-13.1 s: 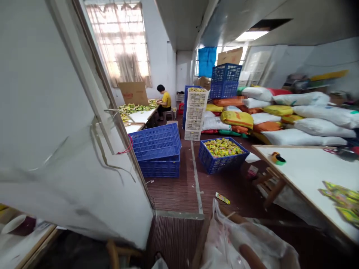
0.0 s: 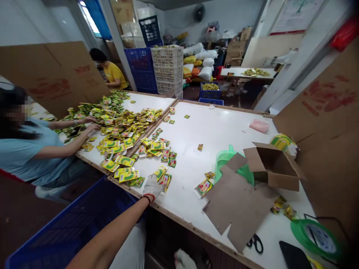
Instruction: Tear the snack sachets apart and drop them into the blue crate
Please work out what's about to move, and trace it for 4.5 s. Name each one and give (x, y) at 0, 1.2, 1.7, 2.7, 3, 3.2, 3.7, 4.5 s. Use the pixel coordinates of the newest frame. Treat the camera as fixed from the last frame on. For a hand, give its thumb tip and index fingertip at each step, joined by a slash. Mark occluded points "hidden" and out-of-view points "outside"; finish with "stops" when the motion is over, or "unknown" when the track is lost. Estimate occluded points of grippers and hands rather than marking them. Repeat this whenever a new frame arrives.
yellow-green snack packet: (164, 182) (146, 206) (157, 203) (151, 194) (154, 199) (155, 199) (103, 206) (103, 206)
yellow-green snack packet: (159, 173) (159, 173) (159, 173) (159, 173) (159, 173) (159, 173) (161, 172) (165, 195)
left hand: (162, 185)/(157, 179) (169, 192)/(168, 186) (171, 195)/(173, 192) (168, 192)/(170, 195) (169, 192)/(170, 195) (167, 199)/(171, 200) (130, 194)/(134, 186) (167, 191)/(166, 185)
right hand: (176, 239)/(174, 235) (175, 197)/(180, 190) (178, 201)/(181, 192) (174, 196)/(173, 193) (175, 196)/(173, 193) (175, 203)/(171, 196) (168, 169)/(170, 167) (172, 195)/(176, 192)

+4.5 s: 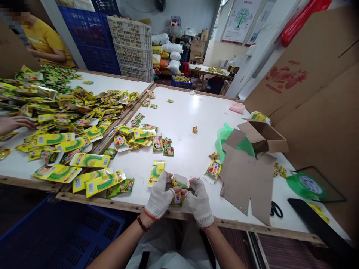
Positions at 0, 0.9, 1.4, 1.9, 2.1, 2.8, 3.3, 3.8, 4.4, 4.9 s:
yellow-green snack packet: (179, 192) (177, 197) (177, 198) (175, 200) (117, 219) (74, 245) stops
yellow-green snack packet: (156, 172) (156, 172) (156, 172) (156, 172) (156, 172) (172, 195) (177, 187) (176, 197) stops
left hand: (177, 186)/(174, 178) (173, 187)/(175, 180) (176, 187)/(176, 193) (171, 192)/(175, 196) (130, 200)/(133, 200) (162, 194)/(163, 185) (177, 184)/(174, 174) (175, 188)/(175, 181) (173, 184)/(173, 187) (173, 194)/(175, 191)
right hand: (186, 190)/(189, 183) (183, 187)/(179, 182) (184, 190)/(179, 188) (186, 193)/(179, 187) (171, 173)/(170, 165) (179, 196)/(176, 185) (179, 179)/(176, 184) (184, 190)/(181, 184) (178, 184)/(174, 185) (181, 196)/(175, 190)

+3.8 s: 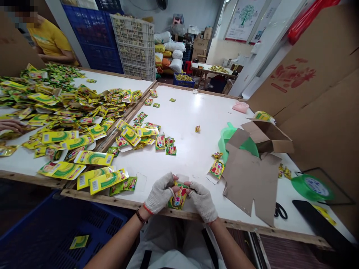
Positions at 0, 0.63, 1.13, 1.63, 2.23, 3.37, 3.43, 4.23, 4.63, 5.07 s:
yellow-green snack packet: (178, 196) (175, 196) (176, 197) (133, 219) (53, 258) stops
yellow-green snack packet: (217, 170) (217, 170) (217, 170) hidden hidden (186, 198) (186, 198) (185, 200) (124, 212) hidden
yellow-green snack packet: hidden hidden hidden hidden hidden (149, 158) (149, 158) (149, 158) (152, 155) (180, 183)
left hand: (178, 187)/(177, 180) (176, 183)/(176, 186) (176, 193)/(177, 190) (130, 197)/(135, 182) (183, 199)/(183, 186) (184, 188)/(185, 176) (184, 188)/(185, 174) (184, 195)/(184, 199) (158, 157)/(153, 150) (177, 184)/(180, 178)
right hand: (187, 189)/(184, 183) (181, 183)/(177, 184) (184, 195)/(178, 189) unknown

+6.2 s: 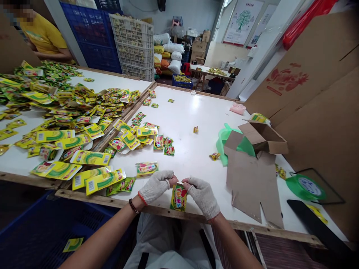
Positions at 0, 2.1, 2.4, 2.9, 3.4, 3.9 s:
yellow-green snack packet: (147, 169) (179, 177) (181, 190) (179, 197) (178, 198) (177, 199)
right hand: (186, 184)/(182, 182) (177, 185)/(177, 177) (185, 190)/(184, 180) (185, 186)/(181, 180) (184, 186)/(180, 185) (187, 196)/(181, 191)

